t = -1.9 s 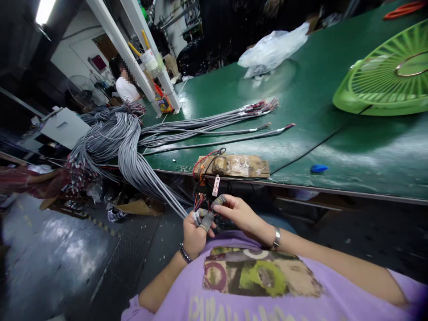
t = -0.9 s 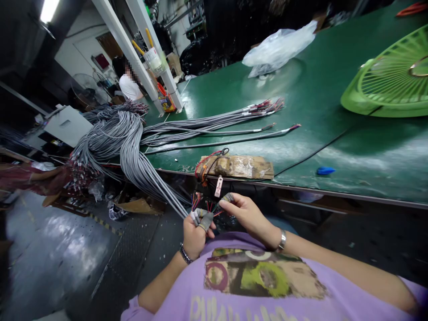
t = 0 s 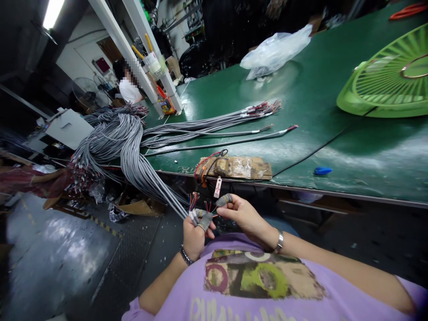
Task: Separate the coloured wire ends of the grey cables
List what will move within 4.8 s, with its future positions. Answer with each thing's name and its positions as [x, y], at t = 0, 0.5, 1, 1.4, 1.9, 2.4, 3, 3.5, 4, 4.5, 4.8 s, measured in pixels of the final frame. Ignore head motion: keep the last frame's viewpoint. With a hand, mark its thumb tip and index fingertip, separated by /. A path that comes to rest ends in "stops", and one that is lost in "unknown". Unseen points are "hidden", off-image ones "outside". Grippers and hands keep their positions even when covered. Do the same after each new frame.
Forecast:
bunch of grey cables with coloured wire ends: [182, 211] [180, 206] [185, 201] [185, 203] [186, 205] [185, 203] [185, 204] [185, 205] [186, 206] [185, 210] [185, 212]
left hand: [210, 212]/[210, 222] [212, 211]/[210, 219] [218, 205]/[216, 211] [217, 206]/[215, 211] [219, 209]/[216, 215] [218, 204]/[216, 212] [216, 206]/[214, 214] [216, 204]/[215, 212] [216, 205]/[215, 213] [215, 211]/[214, 218] [221, 215]/[219, 224]
right hand: [216, 210]/[221, 205] [226, 188]/[223, 198] [221, 182]/[221, 192] [220, 178]/[213, 185] [226, 177]/[214, 188] [222, 179]/[217, 190] [224, 177]/[214, 188] [222, 178]/[216, 187] [224, 177]/[215, 186] [217, 208]/[219, 211] [216, 210]/[220, 214]

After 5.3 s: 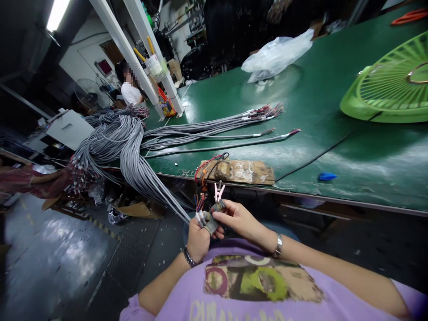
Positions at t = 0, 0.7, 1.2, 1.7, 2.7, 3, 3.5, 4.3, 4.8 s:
bunch of grey cables with coloured wire ends: [185, 216] [183, 210] [186, 211] [183, 211] [184, 214] [187, 218] [184, 216] [184, 216] [182, 208]
left hand: [218, 216]/[218, 225] [218, 209]/[216, 217] [219, 210]/[218, 217] [214, 212]/[215, 218] [214, 213]/[214, 220] [224, 219]/[220, 224] [216, 214]/[217, 224] [216, 216]/[218, 226] [216, 211]/[215, 217]
right hand: [213, 214]/[216, 215] [223, 184]/[212, 191] [221, 182]/[215, 190] [222, 188]/[219, 195] [223, 202]/[219, 209] [218, 214]/[219, 218] [217, 213]/[222, 217] [215, 213]/[220, 216] [224, 187]/[218, 197]

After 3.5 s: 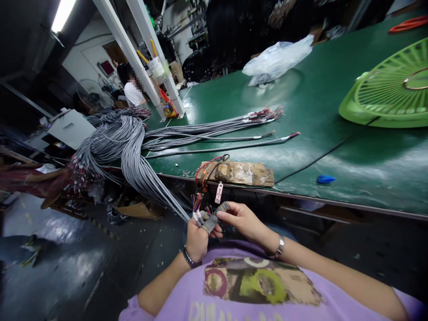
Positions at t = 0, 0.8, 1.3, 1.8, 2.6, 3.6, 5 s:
bunch of grey cables with coloured wire ends: [185, 216] [184, 216] [183, 208] [185, 207] [183, 208] [186, 218] [186, 209]
left hand: [216, 215]/[217, 225] [216, 216]/[218, 227] [217, 212]/[215, 217] [217, 209]/[216, 214] [215, 211]/[214, 219] [227, 224]/[220, 228] [220, 211]/[218, 217]
right hand: [217, 213]/[221, 218] [215, 213]/[220, 217] [224, 188]/[218, 198] [223, 183]/[216, 195] [222, 185]/[216, 193] [217, 216]/[218, 220] [222, 184]/[216, 193]

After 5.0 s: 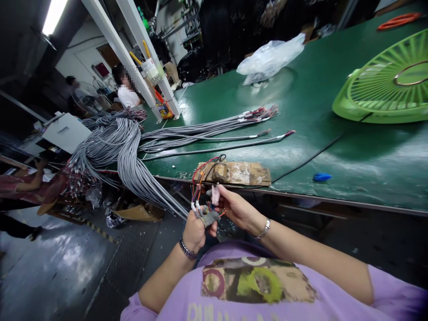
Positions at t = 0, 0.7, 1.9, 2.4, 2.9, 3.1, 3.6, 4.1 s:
left hand: [218, 212]/[216, 219] [217, 221]/[216, 227] [214, 209]/[212, 216] [216, 209]/[213, 217] [208, 210]/[208, 215] [210, 209]/[211, 215] [213, 210]/[214, 218] [213, 217]/[213, 225]
right hand: [219, 185]/[213, 194] [214, 215]/[218, 218] [218, 189]/[218, 200] [220, 184]/[214, 193] [218, 189]/[216, 196] [220, 189]/[218, 198] [219, 186]/[213, 192] [215, 209]/[217, 214]

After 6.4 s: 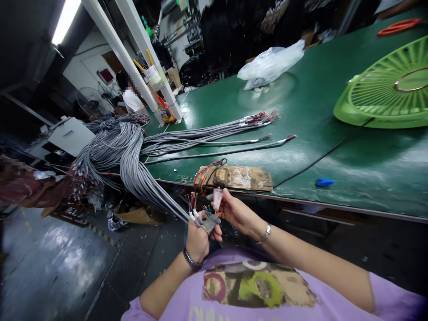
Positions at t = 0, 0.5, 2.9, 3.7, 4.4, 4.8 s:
bunch of grey cables with coloured wire ends: [183, 215] [182, 216] [189, 234] [183, 225] [183, 223] [184, 230]
left hand: [216, 216]/[216, 222] [212, 214]/[213, 220] [217, 255]/[215, 236] [215, 237]/[223, 226] [211, 223]/[217, 229] [226, 233]/[222, 241]
right hand: [223, 188]/[215, 200] [219, 194]/[217, 201] [226, 234]/[223, 235] [217, 239]/[224, 251] [224, 222]/[228, 230] [216, 226]/[218, 229]

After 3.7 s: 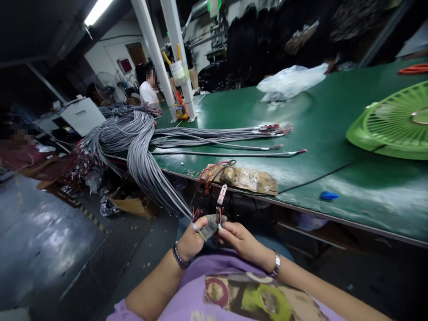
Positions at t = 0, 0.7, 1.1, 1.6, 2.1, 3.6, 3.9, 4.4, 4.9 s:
left hand: [217, 226]/[225, 219] [214, 215]/[218, 222] [227, 226]/[221, 233] [227, 231]/[221, 237] [219, 226]/[217, 235] [216, 220]/[214, 228] [213, 218]/[211, 226] [214, 220]/[211, 229] [221, 228]/[215, 237]
right hand: [219, 229]/[222, 243] [226, 216]/[228, 225] [219, 217]/[220, 222] [219, 217]/[222, 225] [217, 221]/[215, 222] [214, 212]/[217, 219] [215, 215]/[220, 221] [222, 216]/[223, 219] [217, 219]/[220, 216]

